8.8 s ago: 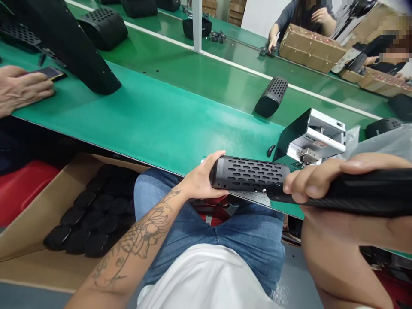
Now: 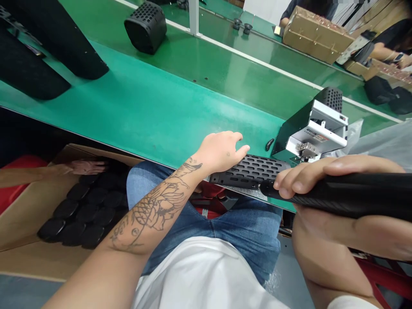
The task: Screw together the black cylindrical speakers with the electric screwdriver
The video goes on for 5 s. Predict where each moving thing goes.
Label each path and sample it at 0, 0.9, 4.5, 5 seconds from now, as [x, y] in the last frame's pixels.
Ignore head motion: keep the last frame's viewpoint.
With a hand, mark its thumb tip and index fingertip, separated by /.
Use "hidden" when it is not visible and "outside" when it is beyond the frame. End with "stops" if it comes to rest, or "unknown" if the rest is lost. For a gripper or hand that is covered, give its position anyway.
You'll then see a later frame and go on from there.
black electric screwdriver: [348, 194] [336, 188] [316, 161] [257, 154]
black cylindrical speaker: [248, 172] [245, 172] [233, 119] [253, 55]
left hand: [247, 147]/[241, 140] [246, 146]/[241, 141] [207, 152]/[198, 119] [246, 86]/[229, 67]

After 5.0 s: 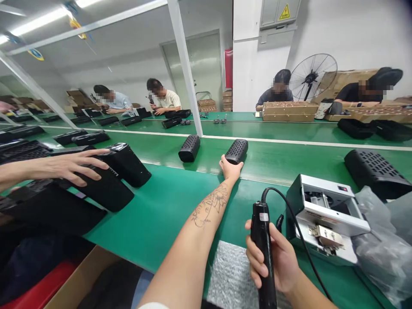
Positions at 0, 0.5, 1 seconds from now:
black electric screwdriver: [263, 256] [264, 242] [333, 251]
black cylindrical speaker: [189, 149] [192, 147] [200, 150]
left hand: [242, 164]/[225, 155] [198, 154]/[177, 152] [198, 162]/[183, 156]
right hand: [266, 222]/[248, 228] [268, 229]/[247, 240] [371, 266]/[309, 232]

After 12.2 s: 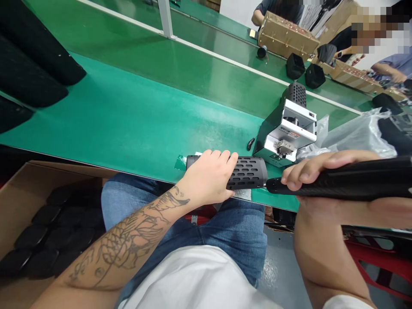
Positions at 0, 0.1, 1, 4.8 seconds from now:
black electric screwdriver: [348, 181] [351, 173] [370, 127] [223, 167]

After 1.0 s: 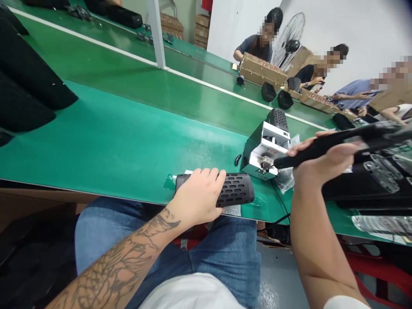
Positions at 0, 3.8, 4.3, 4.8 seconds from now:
black electric screwdriver: [325, 148] [206, 193] [193, 192] [295, 157]
right hand: [375, 146]/[319, 142] [197, 259]/[181, 203] unknown

